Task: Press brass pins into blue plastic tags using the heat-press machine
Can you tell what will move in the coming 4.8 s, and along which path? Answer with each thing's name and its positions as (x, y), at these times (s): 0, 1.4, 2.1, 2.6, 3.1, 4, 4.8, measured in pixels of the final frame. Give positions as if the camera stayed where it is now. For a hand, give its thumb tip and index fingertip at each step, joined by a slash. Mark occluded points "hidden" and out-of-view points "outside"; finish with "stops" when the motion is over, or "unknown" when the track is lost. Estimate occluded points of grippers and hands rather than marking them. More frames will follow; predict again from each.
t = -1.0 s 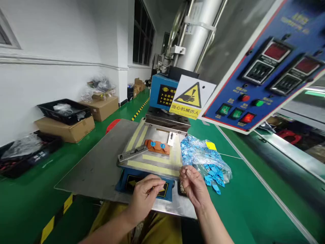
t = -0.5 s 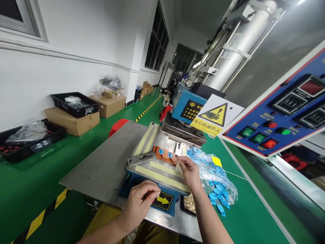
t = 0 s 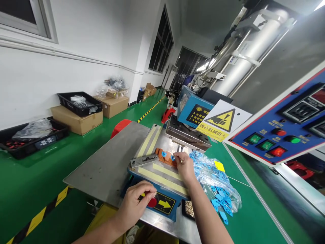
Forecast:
left hand: (153, 192)/(155, 194) (162, 154)/(163, 159) (128, 178)/(123, 173) (123, 176)/(123, 172) (129, 159)/(126, 159) (130, 167)/(130, 167) (130, 168)/(129, 168)
right hand: (177, 156)/(172, 156) (205, 207)/(200, 199) (185, 223)/(182, 210) (188, 216)/(183, 211) (222, 211)/(218, 213) (216, 211)/(212, 212) (216, 211)/(212, 212)

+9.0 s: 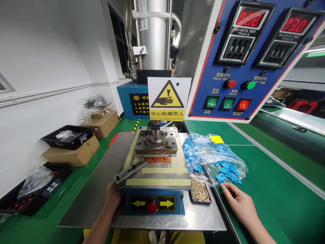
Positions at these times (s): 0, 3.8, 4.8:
right hand: (221, 186)/(220, 188) (174, 151)/(176, 158) unknown

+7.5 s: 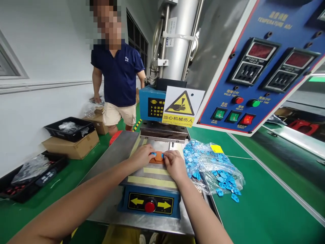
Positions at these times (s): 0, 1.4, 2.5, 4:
left hand: (154, 154)/(157, 154) (155, 161)/(156, 156) (196, 195)/(200, 196) (177, 194)/(179, 195)
right hand: (165, 156)/(161, 154) (165, 161)/(161, 154) (202, 196)/(201, 199) (193, 179)/(191, 178)

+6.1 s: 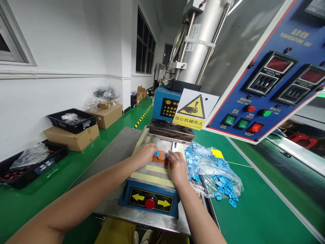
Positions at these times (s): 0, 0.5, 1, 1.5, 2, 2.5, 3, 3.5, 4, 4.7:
left hand: (153, 152)/(157, 155) (157, 151)/(161, 153) (192, 202)/(194, 203) (195, 198)/(197, 200) (191, 217)/(196, 223) (182, 209)/(183, 210) (153, 162)/(155, 164) (156, 153)/(157, 155) stops
right hand: (171, 159)/(165, 156) (190, 168)/(184, 163) (201, 205)/(199, 206) (200, 201)/(199, 205) (201, 201)/(198, 203) (196, 198)/(195, 203) (197, 184)/(195, 182) (169, 152)/(165, 153) (170, 153)/(164, 152) (172, 156)/(166, 154)

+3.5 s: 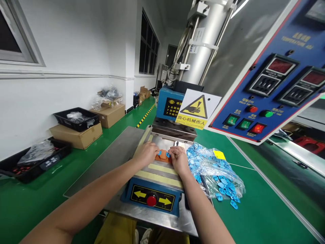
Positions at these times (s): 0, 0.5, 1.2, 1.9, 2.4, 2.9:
left hand: (158, 152)/(159, 154) (158, 152)/(158, 156) (158, 151)/(159, 154) (157, 153)/(159, 155) (135, 150)/(137, 149) (124, 188)/(126, 182)
right hand: (171, 151)/(167, 152) (171, 152)/(166, 152) (174, 155)/(168, 154) (174, 156)/(168, 152) (178, 157)/(173, 153) (184, 208)/(186, 192)

